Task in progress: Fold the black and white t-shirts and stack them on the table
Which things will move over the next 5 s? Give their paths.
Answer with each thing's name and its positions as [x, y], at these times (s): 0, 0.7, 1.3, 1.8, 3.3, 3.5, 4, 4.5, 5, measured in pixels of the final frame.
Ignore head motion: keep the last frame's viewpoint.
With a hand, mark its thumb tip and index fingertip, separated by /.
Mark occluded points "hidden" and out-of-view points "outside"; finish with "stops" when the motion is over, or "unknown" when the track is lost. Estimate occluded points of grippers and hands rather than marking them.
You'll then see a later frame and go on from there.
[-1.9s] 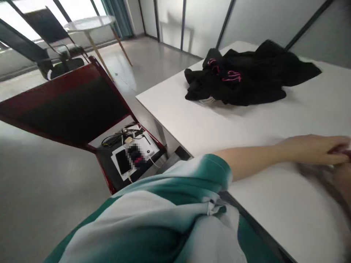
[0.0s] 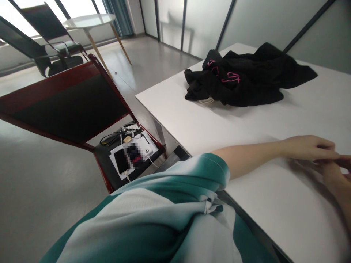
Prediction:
left hand: [341, 162]/[322, 161] [335, 162]/[320, 160] [317, 150]/[311, 152] [291, 135]/[294, 134] [275, 136]/[272, 119] stops

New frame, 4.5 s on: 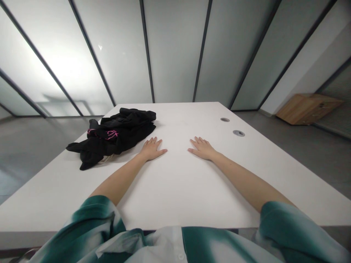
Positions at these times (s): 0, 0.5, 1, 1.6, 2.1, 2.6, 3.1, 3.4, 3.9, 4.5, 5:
black Nike t-shirt: [133, 118] [133, 118] [134, 118] [170, 130] [187, 139] [188, 139] [188, 140] [194, 137] [197, 142] [194, 147] [196, 139]
right hand: [187, 149]/[190, 140] [187, 149]/[190, 140] [187, 149]/[190, 141] [192, 143]/[193, 135] [198, 138]/[197, 136] [206, 140]/[204, 141] [206, 134]/[207, 137] [236, 125]/[231, 128] [194, 134]/[193, 139] [198, 141]/[198, 126] [203, 122]/[204, 121]

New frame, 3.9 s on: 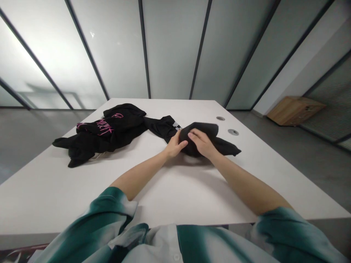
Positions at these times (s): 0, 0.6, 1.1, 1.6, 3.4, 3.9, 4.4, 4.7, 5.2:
black Nike t-shirt: [193, 140] [189, 145] [192, 137] [191, 109] [202, 85] [190, 142] [188, 138] [184, 132] [185, 131]
left hand: [189, 139]/[187, 131] [177, 136]/[179, 132] [191, 140]/[184, 131] [164, 94]/[167, 92] [128, 40]/[137, 40] [168, 126]/[165, 122] [165, 147]/[160, 135] [163, 141]/[160, 138] [159, 153]/[162, 155]
right hand: [190, 132]/[189, 137] [194, 139]/[194, 124] [199, 121]/[201, 119] [224, 89]/[223, 90] unknown

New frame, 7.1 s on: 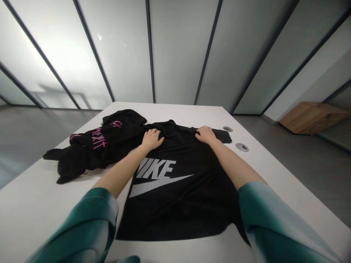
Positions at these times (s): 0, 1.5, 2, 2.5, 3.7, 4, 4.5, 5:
right hand: [196, 135]/[195, 133] [203, 147]/[205, 142] [201, 146]/[203, 141] [204, 147]/[206, 143] [231, 138]/[237, 138] [233, 133]/[234, 132] [188, 143]/[187, 140] [194, 145]/[196, 139]

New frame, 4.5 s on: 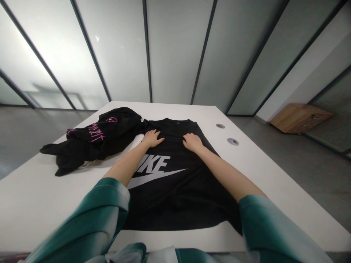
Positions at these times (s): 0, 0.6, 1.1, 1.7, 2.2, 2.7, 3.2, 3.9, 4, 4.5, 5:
black Nike t-shirt: [180, 171] [181, 170] [181, 170] [181, 170] [181, 170] [180, 170] [177, 160] [178, 156] [178, 156] [177, 151] [177, 147]
left hand: [164, 138]/[159, 132] [167, 137]/[164, 131] [147, 131]/[143, 129] [137, 116]/[138, 116] [170, 124]/[172, 123] [170, 139]/[163, 132] [159, 138]/[156, 130] [148, 156]/[149, 148] [148, 157]/[148, 150] [148, 156]/[145, 153] [150, 160]/[147, 157]
right hand: [183, 140]/[182, 138] [189, 142]/[191, 136] [194, 139]/[194, 138] [194, 139]/[193, 139] [191, 139]/[192, 138] [187, 141]/[191, 136] [190, 136]/[191, 132] [204, 156]/[203, 152] [205, 156]/[203, 154] [205, 156]/[205, 156] [202, 159]/[203, 160]

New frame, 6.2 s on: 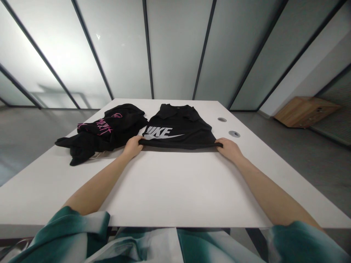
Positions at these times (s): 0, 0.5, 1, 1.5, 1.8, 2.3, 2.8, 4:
black Nike t-shirt: [179, 128] [182, 131] [181, 141] [181, 150] [182, 156] [182, 136] [183, 140] [184, 140]
left hand: [141, 145]/[146, 140] [141, 142]/[145, 139] [144, 136]/[143, 137] [145, 143]/[145, 145] [139, 141]/[141, 139] [147, 113]/[147, 112] [153, 114]/[152, 110] [166, 127]/[164, 125]
right hand: [218, 147]/[213, 144] [223, 141]/[221, 139] [218, 140]/[217, 139] [216, 148]/[214, 150] [222, 149]/[219, 145] [216, 119]/[217, 117] [208, 118]/[209, 115] [186, 138]/[188, 132]

